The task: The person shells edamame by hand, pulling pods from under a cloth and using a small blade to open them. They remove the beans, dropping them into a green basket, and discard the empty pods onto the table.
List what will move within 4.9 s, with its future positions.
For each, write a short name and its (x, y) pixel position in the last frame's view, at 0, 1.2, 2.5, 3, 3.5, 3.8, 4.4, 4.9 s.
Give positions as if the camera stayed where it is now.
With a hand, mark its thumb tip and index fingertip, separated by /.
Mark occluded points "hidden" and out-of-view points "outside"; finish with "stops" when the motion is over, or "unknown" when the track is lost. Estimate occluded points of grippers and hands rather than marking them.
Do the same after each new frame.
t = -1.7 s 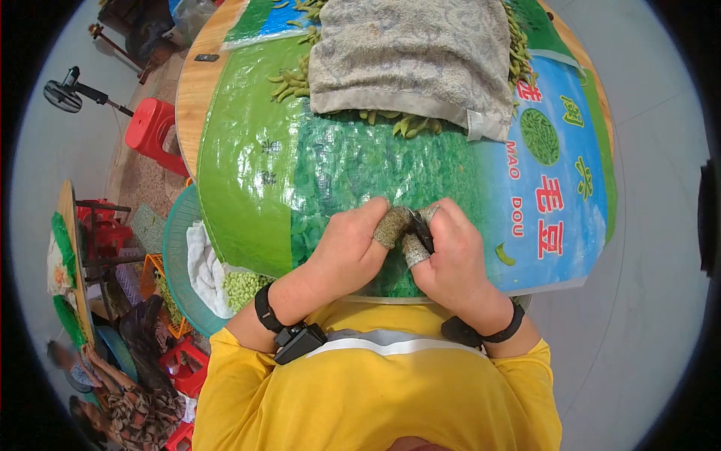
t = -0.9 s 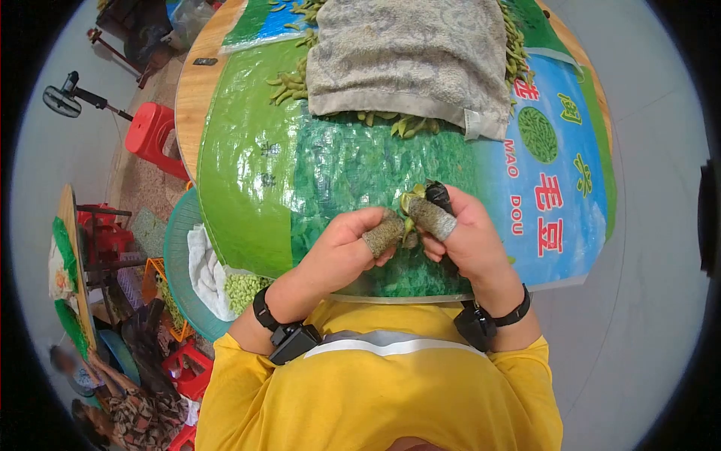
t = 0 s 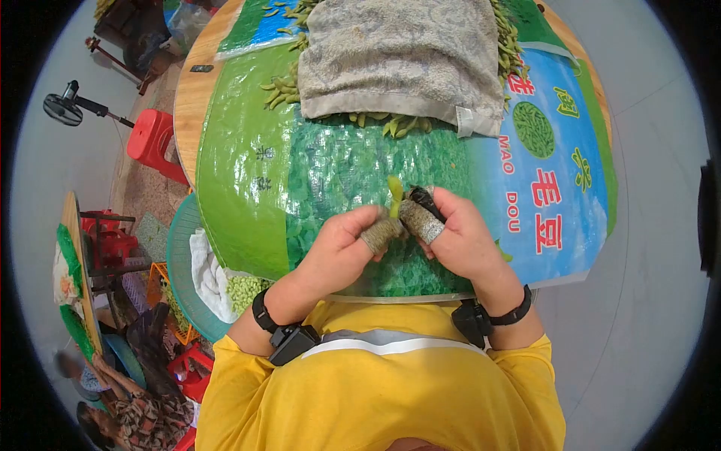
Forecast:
small black-handled blade: (425, 203) (411, 231) hidden (513, 253) (444, 147) (413, 127) (451, 189) (456, 182)
green edamame pod: (395, 196) (393, 220) hidden hidden hidden hidden hidden hidden
left hand: (393, 230)/(397, 236) (388, 228)/(385, 230) (294, 208)/(312, 212) (332, 201)/(362, 208) (367, 198)/(387, 202) (389, 199)/(405, 203) (405, 203)/(414, 192) (410, 200)/(417, 197)
right hand: (410, 222)/(403, 209) (407, 246)/(384, 224) (404, 232)/(399, 216) (508, 257)/(513, 240) (443, 152)/(450, 142) (411, 140)/(425, 131) (432, 201)/(436, 195) (436, 190)/(437, 178)

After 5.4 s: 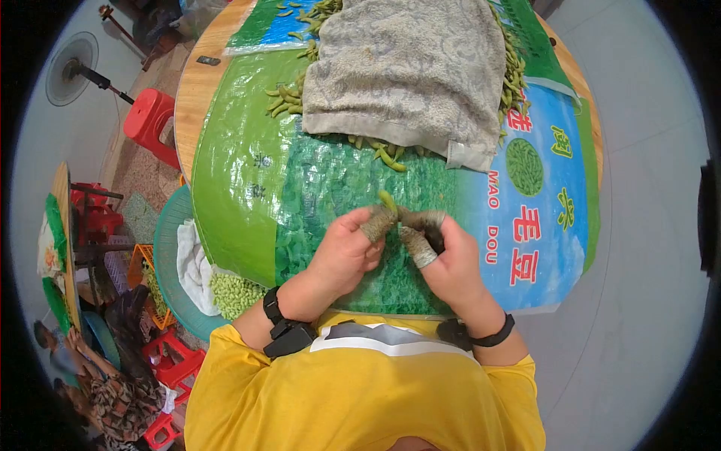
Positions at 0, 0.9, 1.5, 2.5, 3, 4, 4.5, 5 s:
small black-handled blade: (433, 237) (419, 238) (420, 243) (426, 251) (419, 259) (420, 271) (432, 258) (432, 260)
green edamame pod: (388, 203) (399, 229) (399, 232) (404, 279) (406, 230) hidden hidden (398, 261)
left hand: (386, 218)/(398, 221) (389, 247)/(388, 239) (388, 248)/(379, 239) (393, 279)/(399, 282) (393, 236)/(408, 246) (398, 256)/(395, 257) (397, 274)/(393, 275) (389, 248)/(386, 255)
right hand: (407, 239)/(413, 216) (417, 254)/(397, 225) (420, 263)/(400, 232) (410, 263)/(405, 265) (407, 262)/(415, 244) (405, 268)/(411, 252) (417, 266)/(409, 260) (411, 262)/(412, 259)

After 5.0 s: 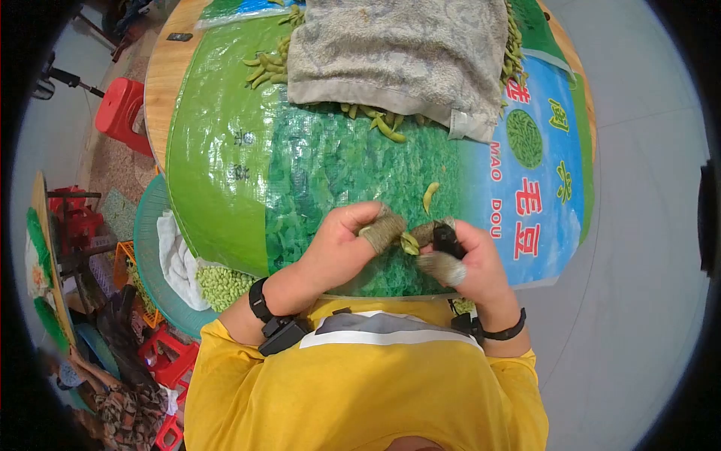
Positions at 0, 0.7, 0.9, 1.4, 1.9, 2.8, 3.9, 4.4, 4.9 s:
small black-handled blade: (446, 240) (447, 184) (453, 184) (443, 213) (427, 234) (433, 243) (433, 222) (438, 228) (433, 192)
green edamame pod: hidden hidden (404, 209) (383, 206) (392, 210) (388, 220) (399, 230) hidden hidden
left hand: (398, 229)/(394, 236) (374, 212)/(381, 228) (384, 210)/(390, 222) (403, 238)/(406, 225) (394, 233)/(400, 221) (405, 220)/(409, 221) (394, 219)/(405, 200) (387, 220)/(397, 213) (341, 186)/(366, 200)
right hand: (424, 244)/(423, 239) (433, 188)/(451, 185) (428, 198)/(437, 188) (419, 225)/(417, 196) (421, 247)/(410, 207) (415, 250)/(396, 211) (408, 230)/(405, 224) (412, 223)/(420, 216) (417, 199)/(429, 192)

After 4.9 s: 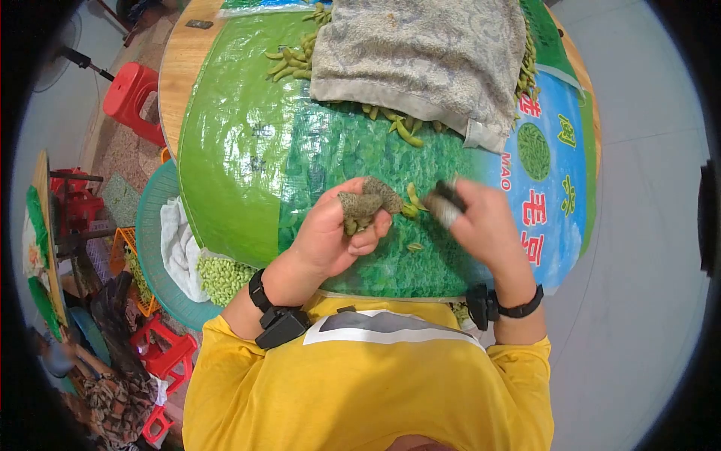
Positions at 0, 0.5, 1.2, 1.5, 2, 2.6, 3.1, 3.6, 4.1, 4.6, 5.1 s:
small black-handled blade: (448, 197) (458, 192) (443, 221) (437, 232) (437, 223) (439, 217) (431, 241) (447, 150) (455, 183) (449, 220) (442, 236)
green edamame pod: hidden (421, 199) (418, 198) (414, 206) (407, 220) (411, 204) (415, 226) (424, 230) (424, 230) hidden hidden
plump edamame pod: hidden (418, 144) (418, 144) (418, 144) (418, 144) (418, 144) (418, 144) (418, 144) (417, 207) (414, 207) (411, 212)
left hand: (364, 184)/(387, 200) (410, 205)/(421, 180) (406, 215)/(408, 208) (403, 215)/(406, 222) (395, 202)/(411, 212) (404, 214)/(420, 190) (404, 225)/(414, 226) (368, 189)/(390, 205) (390, 196)/(405, 197) (414, 228)/(422, 227) (405, 233)/(411, 222)
right hand: (434, 203)/(444, 197) (437, 207)/(442, 196) (435, 232)/(425, 198) (432, 224)/(412, 198) (429, 242)/(416, 210) (414, 226)/(418, 220) (420, 246)/(418, 232) (430, 156)/(445, 153) (429, 198)/(435, 184) (439, 231)/(442, 194) (435, 257)/(427, 213)

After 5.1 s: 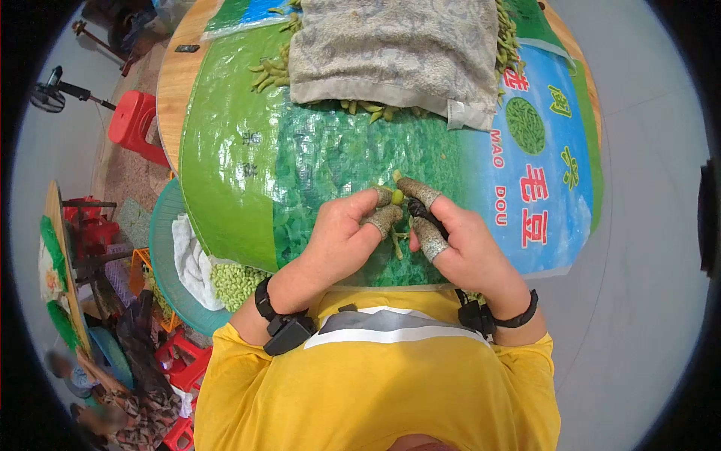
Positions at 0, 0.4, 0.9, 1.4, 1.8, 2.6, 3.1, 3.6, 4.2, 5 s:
small black-handled blade: (426, 216) (422, 211) (418, 210) (431, 197) (434, 196) (420, 211) (425, 226) (420, 213) (433, 170) (418, 127)
green edamame pod: hidden hidden hidden hidden (408, 185) (400, 186) (392, 192) (387, 183) (378, 237) hidden
left hand: (388, 218)/(395, 207) (387, 212)/(389, 205) (390, 200)/(401, 201) (406, 208)/(412, 209) (394, 214)/(401, 219) (390, 212)/(395, 221) (400, 207)/(402, 204) (392, 207)/(404, 201) (355, 189)/(377, 202) (369, 202)/(388, 196)
right hand: (420, 239)/(408, 195) (418, 220)/(397, 197) (416, 225)/(402, 188) (432, 210)/(414, 178) (430, 214)/(420, 173) (416, 215)/(397, 194) (411, 236)/(399, 200) (410, 224)/(401, 190) (426, 181)/(425, 167) (421, 138)/(424, 122)

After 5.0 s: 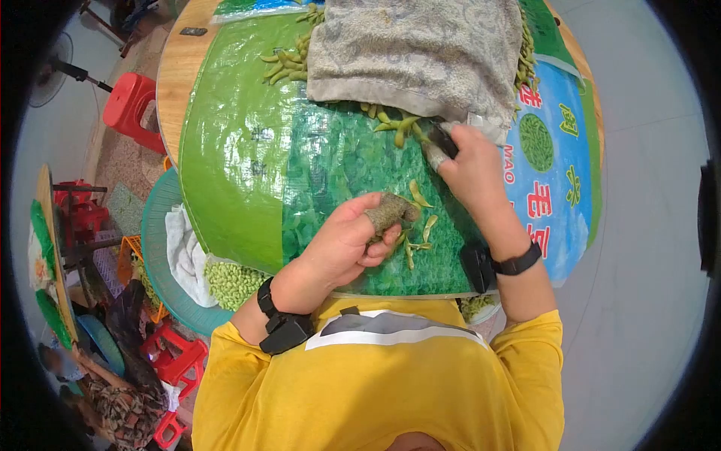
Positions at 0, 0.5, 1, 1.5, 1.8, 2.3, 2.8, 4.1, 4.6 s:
small black-handled blade: (438, 138) (461, 200) (450, 216) (440, 217) (447, 227) (451, 227) (440, 237) (457, 226) (461, 226)
green edamame pod: (419, 132) (422, 204) (424, 195) (419, 201) (423, 213) (425, 214) hidden (419, 217) (420, 197)
left hand: (391, 215)/(410, 209) (422, 227)/(429, 218) (407, 219)/(413, 210) (404, 215)/(406, 214) (418, 226)/(416, 231) (413, 215)/(419, 224) (423, 222)/(428, 220) (385, 188)/(402, 190) (417, 211)/(426, 224)
right hand: (440, 149)/(445, 134) (443, 214)/(439, 195) (444, 236)/(435, 196) (436, 222)/(416, 195) (444, 231)/(421, 210) (446, 239)/(428, 200) (437, 250)/(426, 212) (432, 239)/(434, 221) (437, 230)/(444, 212)

